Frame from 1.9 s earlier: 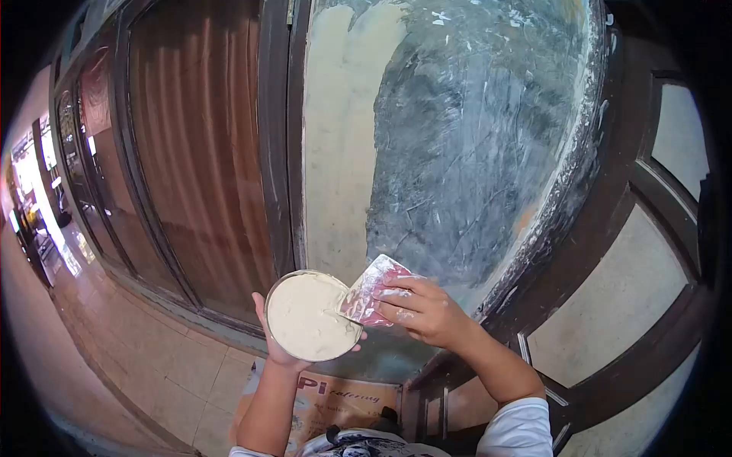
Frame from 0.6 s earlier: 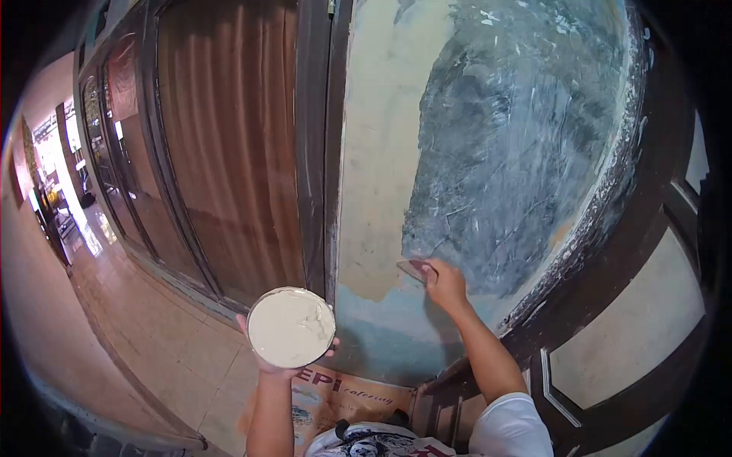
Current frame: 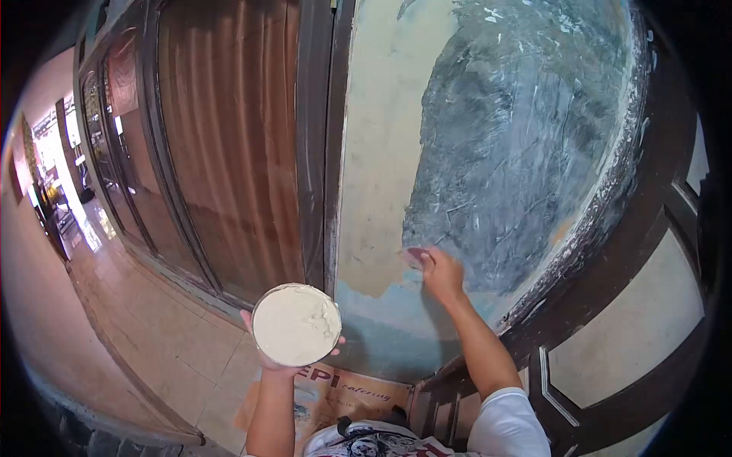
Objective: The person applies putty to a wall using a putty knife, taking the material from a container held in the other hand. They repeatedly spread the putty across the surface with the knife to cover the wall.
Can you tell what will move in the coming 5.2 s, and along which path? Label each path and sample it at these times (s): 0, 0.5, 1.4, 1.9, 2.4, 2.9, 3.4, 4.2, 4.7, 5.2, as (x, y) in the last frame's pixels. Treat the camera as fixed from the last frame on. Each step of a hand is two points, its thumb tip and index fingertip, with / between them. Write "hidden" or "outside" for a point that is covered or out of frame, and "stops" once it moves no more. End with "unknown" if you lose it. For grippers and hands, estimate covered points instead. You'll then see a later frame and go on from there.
round container of cream putty: (296, 324) (294, 330) (284, 333) (288, 329) (289, 327) (297, 327) (315, 315) (327, 330) (366, 327) (343, 331)
red putty knife: (415, 258) (420, 240) (402, 283) (418, 263) (438, 249) (448, 226) (391, 280) (394, 280) (407, 256) (423, 248)
left hand: (238, 309)/(308, 289) (237, 315)/(306, 297) (228, 320)/(295, 299) (231, 315)/(298, 296) (234, 312)/(300, 294) (241, 312)/(309, 295) (252, 287)/(336, 278) (259, 299)/(346, 288) (299, 305)/(380, 291) (280, 322)/(353, 299)
right hand: (424, 259)/(424, 258) (430, 240)/(431, 235) (414, 283)/(414, 279) (423, 266)/(424, 264) (439, 259)/(440, 255) (461, 231)/(462, 224) (410, 308)/(394, 295) (411, 313)/(398, 300) (431, 279)/(418, 265) (431, 242)/(430, 237)

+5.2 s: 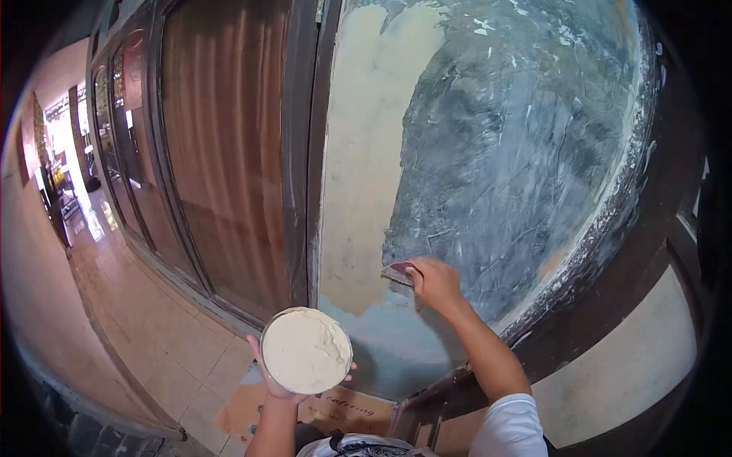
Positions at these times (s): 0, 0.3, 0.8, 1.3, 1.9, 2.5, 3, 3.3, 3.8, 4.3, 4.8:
round container of cream putty: (307, 350) (298, 344) (292, 340) (288, 346) (285, 357) (282, 361) stops
red putty knife: (400, 273) (401, 265) (397, 264) (409, 245) (390, 273) (411, 241) (399, 257) (409, 242) (393, 258) (384, 290) (396, 256)
left hand: (247, 334)/(319, 319) (241, 330)/(309, 313) (236, 326)/(303, 311) (231, 334)/(296, 315) (227, 346)/(294, 326) (224, 352)/(289, 328) stops
right hand: (409, 268)/(409, 262) (410, 262)/(411, 256) (404, 264)/(403, 259) (414, 251)/(414, 247) (398, 276)/(399, 273) (416, 240)/(415, 238) (413, 251)/(413, 244) (414, 244)/(414, 238) (410, 252)/(411, 246) (393, 283)/(395, 279) (398, 265)/(400, 260)

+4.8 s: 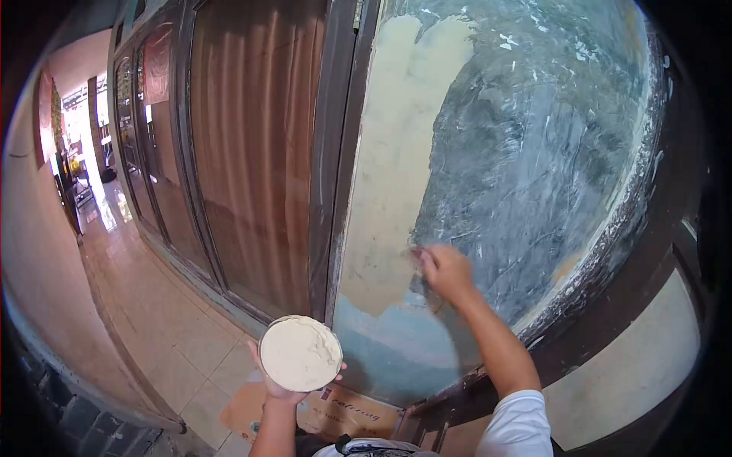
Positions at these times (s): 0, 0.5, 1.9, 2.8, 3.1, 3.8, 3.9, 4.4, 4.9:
round container of cream putty: (301, 353) (300, 353) (355, 320) (371, 331) (380, 340) (322, 358) (316, 357) (305, 349) (290, 308)
red putty knife: (420, 256) (452, 226) (433, 281) (442, 277) (442, 280) (446, 242) (450, 231) (435, 221) (429, 230)
left hand: (244, 342)/(310, 324) (246, 340)/(311, 323) (292, 286)/(377, 282) (308, 290)/(393, 290) (320, 300)/(401, 301) (263, 336)/(331, 321) (258, 337)/(325, 322) (251, 333)/(319, 320) (241, 294)/(300, 277)
right hand: (421, 264)/(423, 260) (457, 223)/(456, 219) (443, 321)/(427, 305) (452, 327)/(439, 305) (449, 321)/(439, 297) (456, 245)/(457, 236) (457, 229)/(461, 220) (428, 224)/(444, 213) (423, 231)/(437, 220)

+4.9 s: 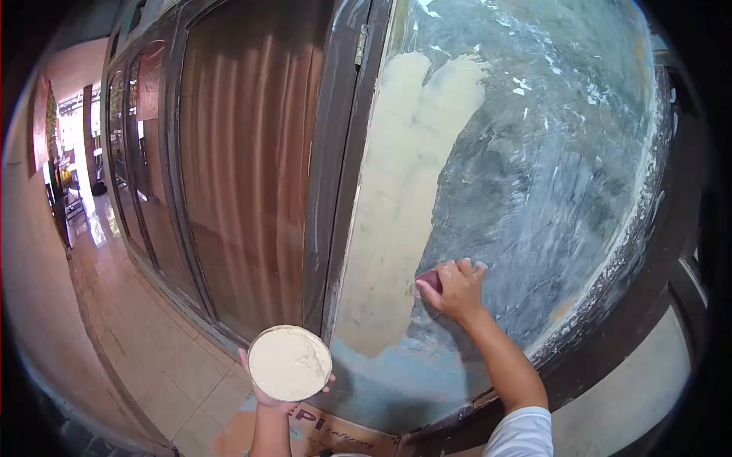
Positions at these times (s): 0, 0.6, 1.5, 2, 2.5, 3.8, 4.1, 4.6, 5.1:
round container of cream putty: (289, 363) (286, 357) (292, 351) (292, 350) (285, 350) (282, 354) (281, 357) (268, 353) (276, 353)
red putty knife: (429, 282) (429, 284) (427, 291) (445, 266) (428, 290) (428, 289) (429, 292) (434, 287) (451, 262)
left hand: (238, 348)/(298, 333) (237, 342)/(294, 328) (242, 337)/(299, 325) (245, 335)/(304, 325) (238, 336)/(294, 323) (237, 340)/(291, 329) (235, 343)/(291, 330) (222, 342)/(275, 326) (231, 341)/(283, 326)
right hand: (423, 283)/(437, 272) (425, 282)/(440, 276) (421, 293)/(438, 285) (442, 259)/(461, 256) (420, 289)/(438, 284) (421, 287)/(440, 281) (423, 290)/(443, 280) (427, 287)/(445, 276) (448, 253)/(471, 249)

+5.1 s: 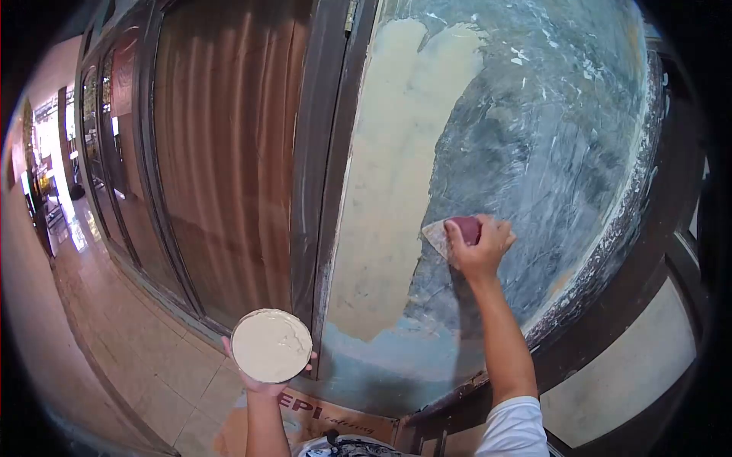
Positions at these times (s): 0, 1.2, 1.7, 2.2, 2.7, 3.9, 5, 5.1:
round container of cream putty: (271, 346) (313, 354) (350, 366) (385, 377) (408, 378) (394, 363) stops
red putty knife: (451, 235) (384, 343) (407, 347) (443, 359) (461, 366) (460, 351) (439, 352) (440, 351)
left hand: (221, 337)/(276, 315) (270, 329)/(322, 325) (315, 338)/(362, 341) (352, 346)/(400, 351) (375, 346)/(429, 354) (359, 320)/(421, 336) (358, 324)/(417, 337) (358, 326)/(415, 337)
right hand: (447, 226)/(470, 221) (375, 323)/(378, 328) (396, 331)/(401, 331) (438, 341)/(433, 346) (468, 351)/(458, 353) (469, 380)/(458, 369) (457, 374)/(448, 359) (456, 371)/(448, 356)

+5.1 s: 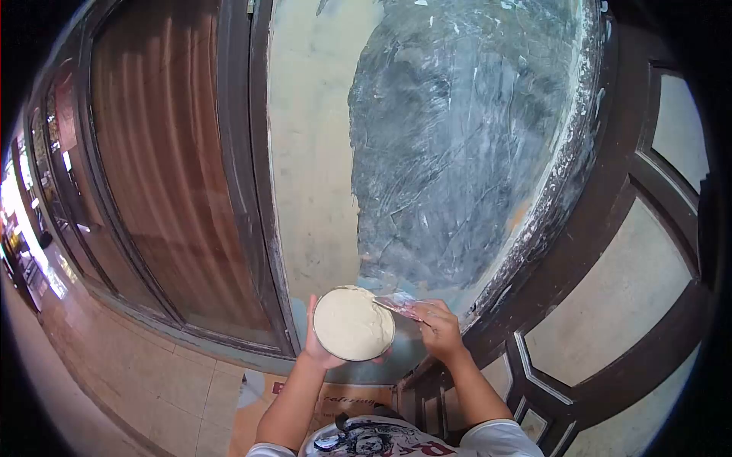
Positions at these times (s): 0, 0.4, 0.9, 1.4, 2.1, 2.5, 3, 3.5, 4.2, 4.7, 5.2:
round container of cream putty: (353, 323) (343, 330) (272, 331) (262, 334) (273, 331) (274, 334) stops
red putty knife: (400, 305) (398, 303) (409, 224) (374, 185) (374, 180) (377, 163) (374, 187) (375, 160) (365, 172) (382, 143) (362, 189)
left hand: (309, 293)/(370, 294) (290, 307)/(348, 297) (222, 327)/(273, 296) (215, 332)/(261, 301) (223, 332)/(274, 301) stops
right hand: (422, 323)/(409, 309) (413, 316)/(407, 305) (411, 214)/(423, 203) (367, 190)/(385, 162) (365, 186)/(385, 162) (369, 164)/(392, 140) (368, 190)/(387, 162) (363, 166)/(383, 141) (359, 179)/(376, 153) (375, 140)/(401, 120) (355, 195)/(375, 165)

